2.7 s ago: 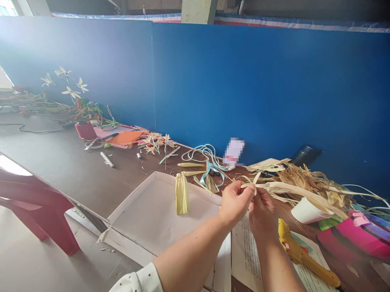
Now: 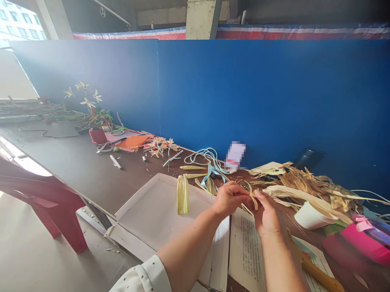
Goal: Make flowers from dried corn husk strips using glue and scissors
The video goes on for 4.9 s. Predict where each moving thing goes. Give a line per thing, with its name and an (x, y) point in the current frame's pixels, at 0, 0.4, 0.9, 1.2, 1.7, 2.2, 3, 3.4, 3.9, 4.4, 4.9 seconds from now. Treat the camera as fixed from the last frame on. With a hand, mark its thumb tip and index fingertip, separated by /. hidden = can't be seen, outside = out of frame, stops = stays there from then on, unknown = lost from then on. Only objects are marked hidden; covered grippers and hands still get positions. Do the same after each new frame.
corn husk flower: (252, 195) (251, 196) (251, 197) (252, 199) (251, 199) (251, 201) (252, 199) (250, 194) (247, 192) (246, 192) (246, 189)
left hand: (252, 197)/(250, 194) (252, 195)/(249, 193) (254, 201)/(250, 198) (254, 204)/(252, 201) (254, 205)/(252, 203) (254, 207)/(252, 204) (254, 204)/(250, 201) (251, 196)/(246, 194) (248, 193)/(245, 191) (248, 193)/(243, 192) (246, 190)/(243, 190)

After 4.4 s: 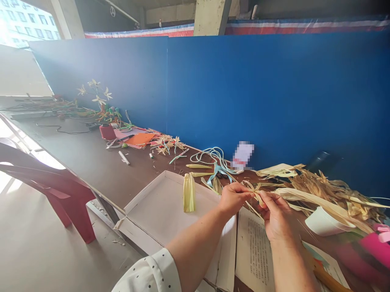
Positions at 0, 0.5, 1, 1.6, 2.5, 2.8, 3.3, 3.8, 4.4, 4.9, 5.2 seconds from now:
corn husk flower: (255, 193) (255, 191) (255, 190) (258, 196) (258, 197) (259, 195) (259, 195) (258, 194) (253, 188) (239, 176) (240, 176)
yellow hot glue gun: (321, 272) (321, 272) (321, 272) (321, 272) (321, 272) (321, 272) (321, 272) (307, 260) (297, 202) (279, 194) (279, 196)
light blue ribbon scrap: hidden hidden hidden hidden hidden (279, 237) (279, 237) (279, 237) (273, 194) (256, 182) (260, 188)
left hand: (257, 194)/(251, 193) (256, 191)/(252, 191) (257, 193)/(252, 193) (262, 200)/(257, 198) (261, 199)/(255, 197) (260, 197)/(256, 196) (259, 197)/(254, 196) (260, 197)/(255, 196) (255, 189)/(250, 189) (239, 176)/(237, 177) (242, 179)/(241, 179)
right hand: (260, 191)/(264, 192) (261, 192)/(262, 194) (267, 190)/(264, 187) (260, 191)/(263, 193) (269, 187)/(264, 188) (300, 198)/(305, 192) unknown

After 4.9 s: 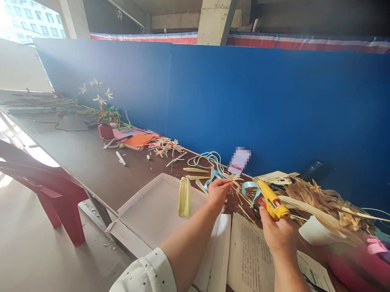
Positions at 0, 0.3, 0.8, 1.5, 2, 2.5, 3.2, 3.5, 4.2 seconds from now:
corn husk flower: (235, 182) (235, 182) (245, 196) (237, 186) stops
yellow hot glue gun: (273, 202) (273, 204) (297, 209) (271, 207) (267, 205) (266, 207) stops
light blue ribbon scrap: (251, 188) (255, 194) (254, 198) (302, 242) stops
left hand: (235, 182)/(233, 182) (237, 185)/(236, 185) (249, 200)/(245, 199) (238, 186)/(234, 186) (235, 184)/(233, 183) (236, 186)/(234, 184) stops
right hand: (264, 206)/(263, 204) (264, 208)/(264, 211) (273, 209)/(277, 207) (257, 209)/(254, 205) (253, 208)/(253, 210) (251, 212)/(253, 211) (253, 214)/(256, 213) stops

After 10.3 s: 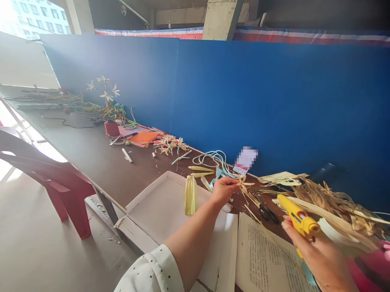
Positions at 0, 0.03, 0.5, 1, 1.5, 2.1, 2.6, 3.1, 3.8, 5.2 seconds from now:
corn husk flower: (243, 185) (243, 184) (244, 186) (248, 190) (251, 195) (251, 195) (253, 199) stops
yellow hot glue gun: (296, 220) (297, 221) (287, 242) (277, 247) stops
left hand: (245, 185)/(241, 184) (245, 185)/(241, 184) (247, 187)/(243, 186) (250, 190)/(245, 190) (253, 196)/(247, 193) (250, 195)/(247, 192) (254, 199)/(249, 197) (254, 199)/(250, 197) stops

